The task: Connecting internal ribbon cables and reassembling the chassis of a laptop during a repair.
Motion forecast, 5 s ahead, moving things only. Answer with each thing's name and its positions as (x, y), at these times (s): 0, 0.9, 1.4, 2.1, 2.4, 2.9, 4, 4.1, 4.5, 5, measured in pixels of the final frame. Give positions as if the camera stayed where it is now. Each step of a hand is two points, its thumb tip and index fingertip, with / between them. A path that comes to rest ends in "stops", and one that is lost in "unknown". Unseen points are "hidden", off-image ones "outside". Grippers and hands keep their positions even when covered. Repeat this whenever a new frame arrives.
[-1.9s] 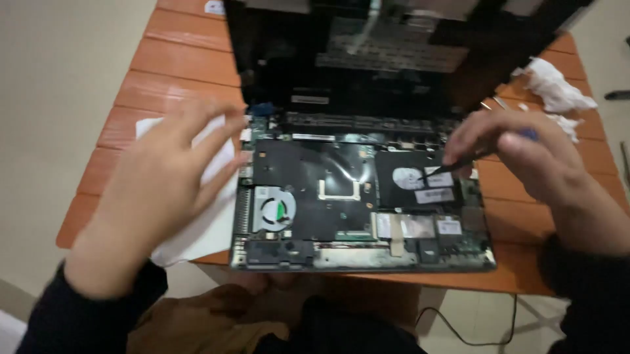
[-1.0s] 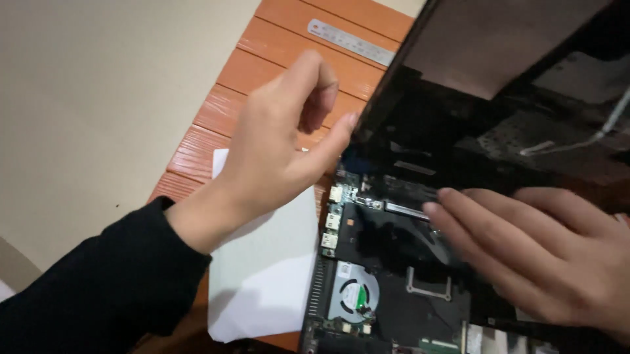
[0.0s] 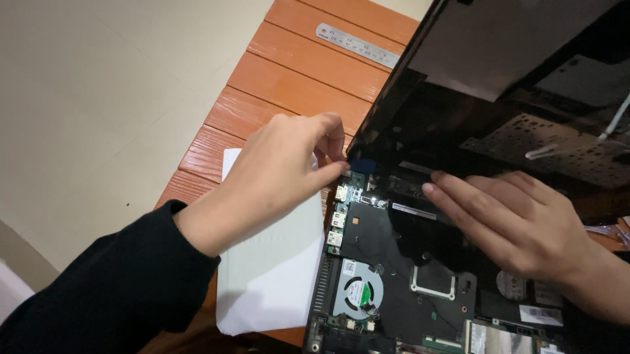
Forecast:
left hand: (339, 166)/(334, 162) (338, 163)/(334, 160) (338, 164)/(334, 160) (340, 165)/(333, 162) (341, 165)/(332, 163) (341, 166)/(334, 163) (338, 166)/(335, 168) (337, 166)/(337, 167) (339, 166)/(338, 168) (329, 160)/(346, 172)
right hand: (457, 203)/(428, 183) (471, 214)/(434, 183) (468, 206)/(434, 181) (452, 195)/(437, 179) (456, 191)/(435, 178) (466, 186)/(438, 181) (438, 197)/(422, 188) (437, 195)/(422, 185) (440, 194)/(422, 187) (442, 194)/(426, 183)

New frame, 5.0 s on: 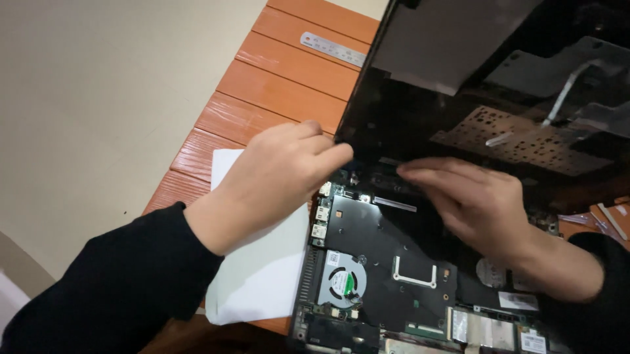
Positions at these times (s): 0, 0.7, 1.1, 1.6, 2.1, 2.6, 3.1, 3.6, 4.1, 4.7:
small blue tape strip: hidden hidden hidden hidden hidden hidden (346, 179) (342, 177) (341, 164) (300, 137)
left hand: (312, 156)/(327, 166) (353, 161)/(341, 176) (346, 167)/(340, 177) (324, 156)/(332, 175) (324, 166)/(344, 160) (334, 157)/(348, 166) (343, 170)/(353, 171) (335, 173)/(339, 172) (332, 160)/(340, 163) (310, 139)/(305, 140)
right hand: (418, 184)/(402, 175) (418, 181)/(403, 177) (424, 186)/(406, 177) (424, 190)/(406, 176) (424, 187)/(406, 175) (432, 185)/(409, 176) (428, 188)/(406, 178) (425, 192)/(407, 176) (429, 193)/(406, 177) (499, 243)/(464, 183)

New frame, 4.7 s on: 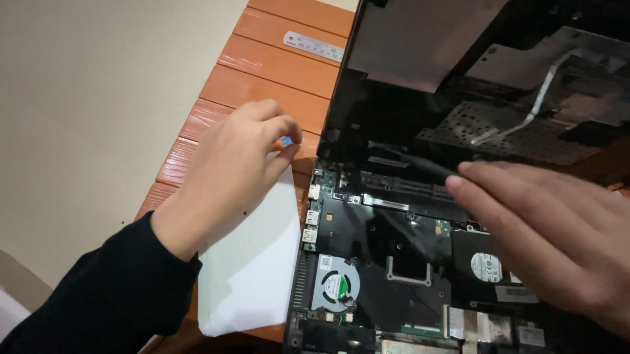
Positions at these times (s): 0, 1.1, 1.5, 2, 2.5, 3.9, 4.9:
black tweezers: (425, 165) hidden hidden hidden hidden (516, 237) (572, 230)
left hand: (296, 144)/(291, 145) (320, 154)/(329, 153) (314, 156)/(324, 153) (313, 156)/(323, 155) (308, 157)/(320, 155) (308, 156)/(320, 154) (311, 157)/(323, 149)
right hand: (488, 246)/(450, 185) outside/(576, 214) outside/(589, 225) (604, 234)/(556, 199) (533, 189)/(529, 199) (539, 231)/(522, 220) (564, 242)/(543, 205)

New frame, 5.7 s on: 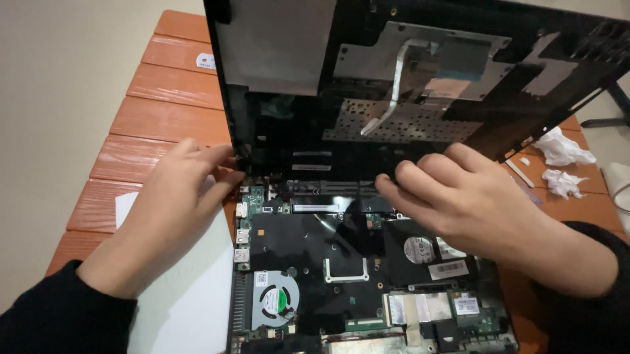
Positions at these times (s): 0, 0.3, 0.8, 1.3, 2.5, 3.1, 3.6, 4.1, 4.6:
black tweezers: hidden hidden hidden hidden (449, 178) (433, 194) (429, 195) (437, 286) outside
black rectangular tape piece: hidden hidden hidden hidden (465, 206) hidden hidden (411, 191) (394, 270)
left hand: (233, 174)/(250, 159) (229, 176)/(251, 160) (232, 177)/(256, 151) (242, 178)/(253, 158) (248, 174)/(249, 158) (249, 175)/(245, 159) (248, 173)/(244, 157) (231, 150)/(211, 115) (382, 326)/(400, 236)
right hand: (411, 184)/(385, 178) (411, 176)/(381, 173) (399, 175)/(370, 171) (418, 164)/(385, 168) (469, 208)/(496, 186) (465, 209)/(474, 198) (481, 204)/(474, 196) (441, 232)/(470, 231) (430, 299)/(422, 289)

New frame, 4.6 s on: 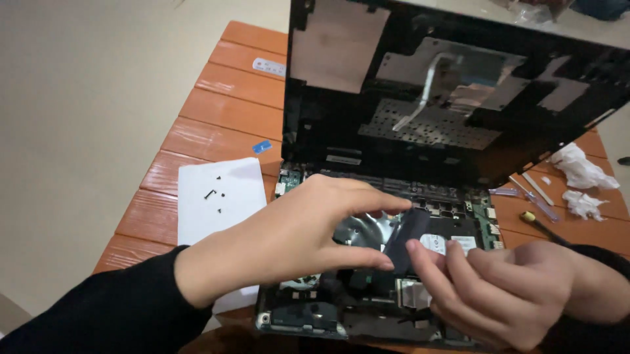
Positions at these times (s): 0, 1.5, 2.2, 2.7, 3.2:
black tweezers: (418, 316) (485, 220) hidden hidden hidden
black rectangular tape piece: (406, 239) (248, 136) stops
left hand: (391, 269)/(412, 207) (254, 154)/(251, 126) (361, 232)/(349, 194) (382, 224)/(351, 196) (364, 251)/(347, 198)
right hand: (434, 265)/(428, 259) (470, 190)/(533, 202) (489, 175)/(483, 161) (482, 180)/(444, 167) (464, 177)/(431, 171)

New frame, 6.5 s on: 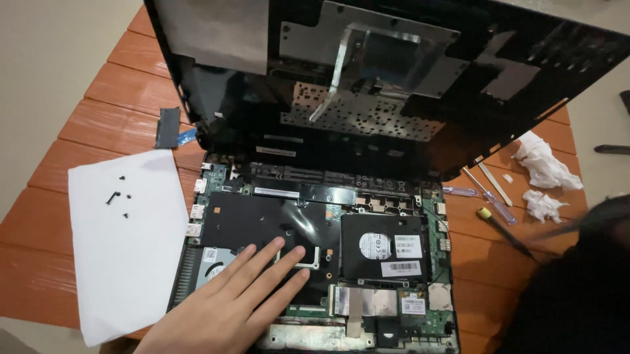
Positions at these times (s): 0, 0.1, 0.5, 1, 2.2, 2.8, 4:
black tweezers: hidden (479, 209) (453, 211) (431, 212) hidden hidden hidden
left hand: (282, 325)/(307, 272) (289, 344)/(307, 274) (331, 341)/(342, 289) outside/(378, 297) (364, 352)/(377, 291) (365, 347)/(381, 289) (363, 344)/(378, 289)

